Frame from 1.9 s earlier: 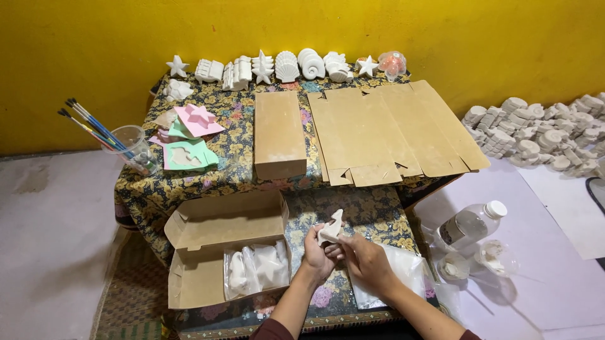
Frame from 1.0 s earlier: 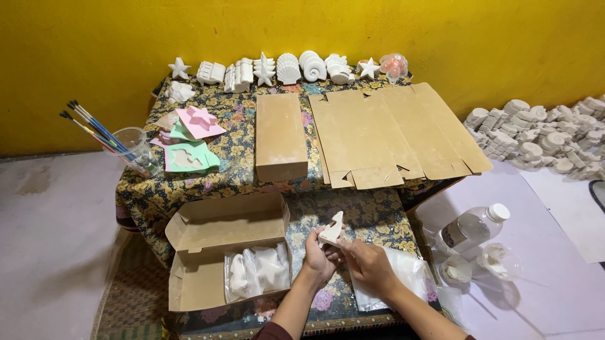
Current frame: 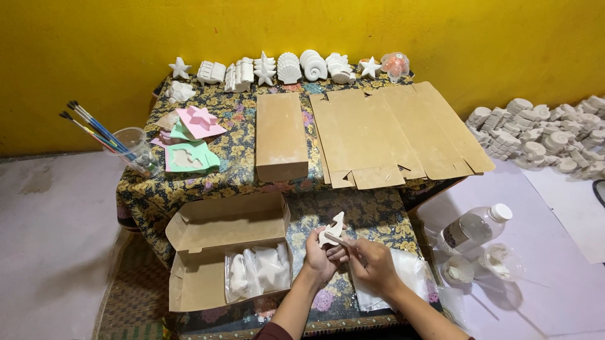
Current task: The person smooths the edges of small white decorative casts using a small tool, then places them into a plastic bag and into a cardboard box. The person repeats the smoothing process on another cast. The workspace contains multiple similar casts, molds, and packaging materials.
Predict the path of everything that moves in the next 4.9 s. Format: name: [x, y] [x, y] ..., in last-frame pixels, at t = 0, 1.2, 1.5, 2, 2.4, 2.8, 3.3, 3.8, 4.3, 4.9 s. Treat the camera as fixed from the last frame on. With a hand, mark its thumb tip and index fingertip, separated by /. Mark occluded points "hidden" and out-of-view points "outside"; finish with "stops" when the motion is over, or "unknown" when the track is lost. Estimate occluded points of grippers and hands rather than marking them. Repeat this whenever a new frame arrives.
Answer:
small flat sanding stick: [338, 240] [344, 236] [345, 234] [339, 241] [347, 229] [340, 238] [354, 223] [353, 224] [362, 229] [345, 233]
left hand: [324, 226]/[340, 240] [321, 226]/[347, 225] [324, 227]/[337, 241] [320, 226]/[348, 229] [325, 226]/[336, 242] [322, 225]/[349, 227] [325, 222]/[344, 227] [328, 219]/[339, 229] [344, 228]/[341, 226] [332, 225]/[345, 221]
right hand: [349, 253]/[344, 253] [356, 249]/[347, 244] [356, 247]/[351, 242] [348, 251]/[342, 249] [354, 245]/[346, 238] [350, 250]/[341, 247] [359, 237]/[358, 228] [360, 237]/[357, 232] [360, 238]/[356, 238] [351, 244]/[351, 247]

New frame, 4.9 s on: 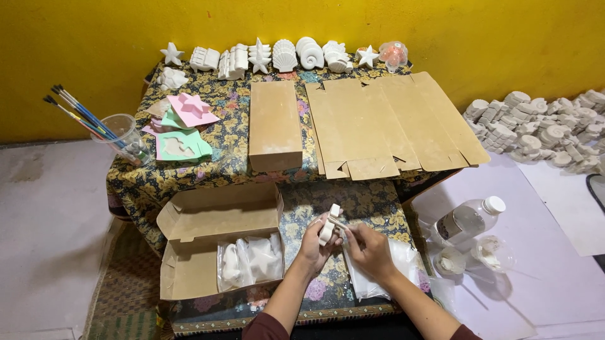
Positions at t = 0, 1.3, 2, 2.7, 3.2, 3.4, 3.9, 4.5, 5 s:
small flat sanding stick: [339, 224] [338, 225] [355, 209] [350, 215] [352, 213] [335, 225] [337, 231] [335, 229] [342, 229]
right hand: [345, 235]/[345, 239] [348, 234]/[351, 240] [360, 226]/[357, 230] [358, 228]/[355, 230] [358, 227]/[356, 231] [347, 237]/[345, 238] [347, 241]/[347, 245] [347, 242]/[349, 250] [345, 245]/[344, 232]

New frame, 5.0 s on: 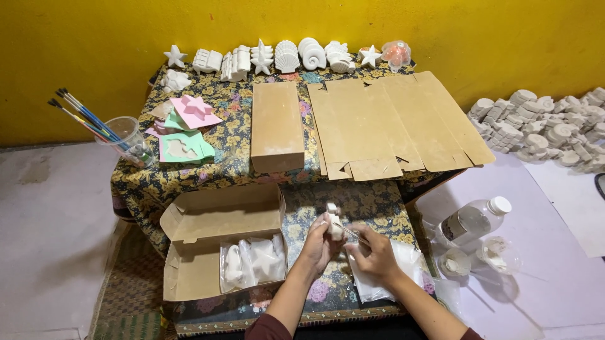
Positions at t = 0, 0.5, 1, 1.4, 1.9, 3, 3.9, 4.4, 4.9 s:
white dolphin-shaped plaster cast: [334, 221] [350, 228] [340, 217] [340, 223] [341, 224] [336, 230] [330, 229] stops
small flat sanding stick: [345, 229] [362, 221] [353, 217] [351, 225] [356, 225] [349, 224] [342, 233] [333, 245] [335, 240]
left hand: [330, 216]/[340, 211] [343, 223]/[346, 215] [333, 216]/[337, 219] [335, 219]/[340, 215] [336, 218]/[340, 216] [335, 216]/[346, 207] [329, 212]/[342, 206] stops
right hand: [348, 245]/[347, 232] [360, 233]/[359, 218] [361, 230]/[358, 223] [359, 236]/[358, 243] [362, 233]/[361, 242] [357, 236]/[357, 237] [347, 241]/[354, 252] [346, 249]/[352, 260] [344, 246]/[348, 249]

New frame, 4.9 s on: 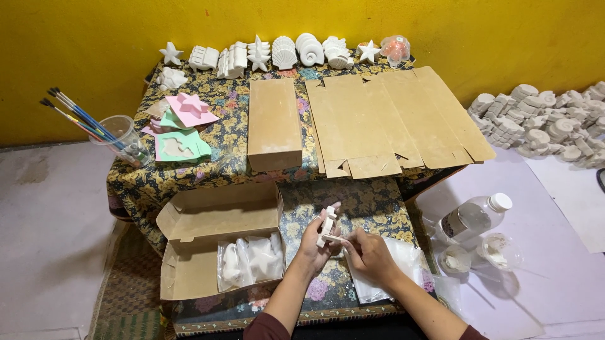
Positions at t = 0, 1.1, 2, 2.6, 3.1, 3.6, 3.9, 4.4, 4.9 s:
white dolphin-shaped plaster cast: [326, 226] [327, 228] [324, 226] [326, 226] [325, 226] [334, 223] [337, 229] [343, 231] [331, 224]
small flat sanding stick: [334, 238] [338, 230] [326, 244] [328, 243] [332, 237] [340, 235] [349, 233] [360, 221] [352, 217]
left hand: [325, 210]/[338, 203] [326, 212]/[341, 204] [324, 211]/[338, 206] [325, 212]/[339, 207] [324, 211]/[336, 216] [329, 213]/[336, 212] [341, 220]/[343, 210] [346, 230]/[349, 223] [327, 214]/[336, 216]
right hand: [342, 244]/[346, 247] [347, 239]/[348, 241] [346, 251]/[344, 259] [345, 250]/[344, 259] [346, 247]/[346, 258] [332, 258]/[341, 224] [344, 246]/[347, 229] [357, 235]/[355, 224] [357, 229]/[355, 226]

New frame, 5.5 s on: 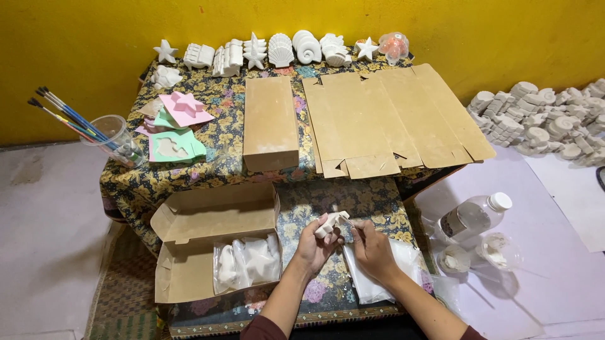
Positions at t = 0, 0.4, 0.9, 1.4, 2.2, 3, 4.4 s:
small flat sanding stick: [348, 221] [347, 223] [352, 220] [344, 222] [339, 227] stops
right hand: [352, 233]/[351, 232] [352, 233]/[349, 233] [357, 234]/[355, 233] [350, 236]/[347, 231] [350, 237]/[346, 237] [349, 240]/[351, 246] [346, 237]/[346, 239]

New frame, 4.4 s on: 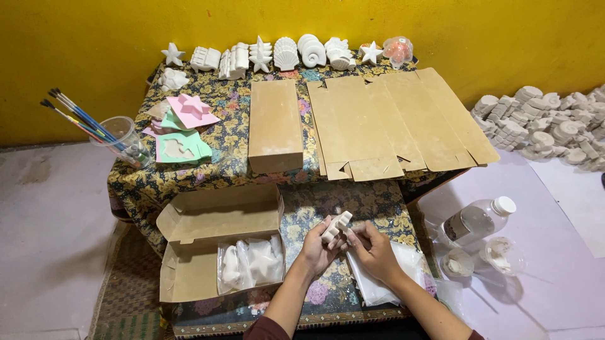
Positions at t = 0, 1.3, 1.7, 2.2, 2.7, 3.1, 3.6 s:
small flat sanding stick: [344, 231] [341, 233] [342, 231] [334, 239] [332, 239] [339, 232] [338, 232]
right hand: [349, 238]/[349, 240] [347, 242]/[349, 244] [346, 241]/[348, 244] [342, 247]/[349, 254] [344, 245]/[342, 251] [345, 242]/[348, 247] [342, 242]/[345, 241]

